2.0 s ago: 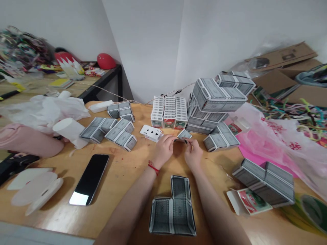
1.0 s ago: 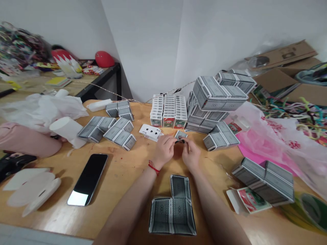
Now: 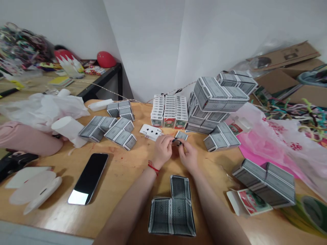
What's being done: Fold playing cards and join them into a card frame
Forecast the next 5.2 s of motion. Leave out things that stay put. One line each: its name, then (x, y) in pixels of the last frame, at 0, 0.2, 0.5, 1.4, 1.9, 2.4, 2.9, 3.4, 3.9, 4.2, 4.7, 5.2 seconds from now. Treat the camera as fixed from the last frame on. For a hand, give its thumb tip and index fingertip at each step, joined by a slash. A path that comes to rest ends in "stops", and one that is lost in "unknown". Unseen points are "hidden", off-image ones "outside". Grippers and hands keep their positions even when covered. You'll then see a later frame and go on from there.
right hand: (181, 146)/(177, 140) (181, 147)/(177, 140) (181, 147)/(177, 140) (184, 149)/(176, 141) (189, 140)/(187, 137) (185, 141)/(185, 141) (183, 141)/(182, 142) (185, 141)/(182, 140) (184, 142)/(182, 143) (183, 144)/(181, 147) (185, 143)/(182, 143) (184, 144)/(181, 143)

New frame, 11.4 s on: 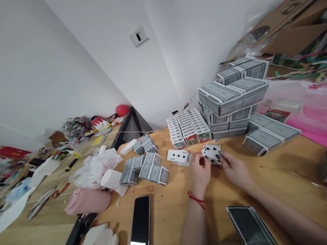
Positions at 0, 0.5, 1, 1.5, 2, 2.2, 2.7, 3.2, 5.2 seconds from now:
right hand: (220, 160)/(217, 160) (221, 158)/(219, 159) (220, 156)/(217, 157) (221, 156)/(217, 156) (220, 156)/(217, 158) (218, 156)/(216, 160) (217, 156)/(216, 160) (217, 154)/(220, 158) (218, 153)/(220, 157)

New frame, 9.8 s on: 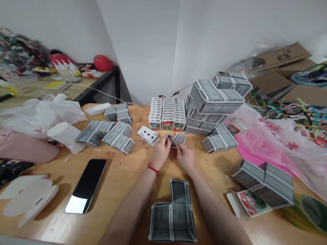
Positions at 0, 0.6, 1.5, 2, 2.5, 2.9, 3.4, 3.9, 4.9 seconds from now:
left hand: (168, 140)/(170, 135) (175, 141)/(177, 138) (169, 139)/(169, 144) (175, 143)/(173, 146) (172, 140)/(173, 135) stops
right hand: (178, 146)/(175, 148) (181, 141)/(179, 145) (176, 144)/(176, 151) (181, 142)/(180, 146) (178, 143)/(179, 134) (180, 143)/(181, 134) (179, 143)/(179, 135) stops

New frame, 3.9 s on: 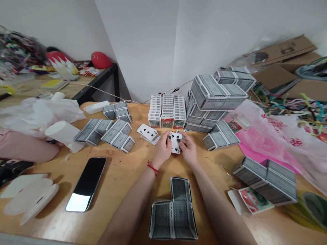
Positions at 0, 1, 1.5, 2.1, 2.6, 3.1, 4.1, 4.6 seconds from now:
left hand: (169, 139)/(172, 132) (170, 139)/(172, 132) (170, 139)/(173, 136) (170, 139)/(173, 137) (171, 140)/(173, 138) (171, 140)/(173, 139) (169, 140)/(174, 141) (170, 139)/(176, 138)
right hand: (179, 141)/(179, 134) (180, 141)/(180, 135) (180, 141)/(178, 136) (180, 141)/(177, 137) (182, 141)/(179, 138) (182, 142)/(180, 139) (181, 143)/(180, 141) (179, 140)/(178, 137)

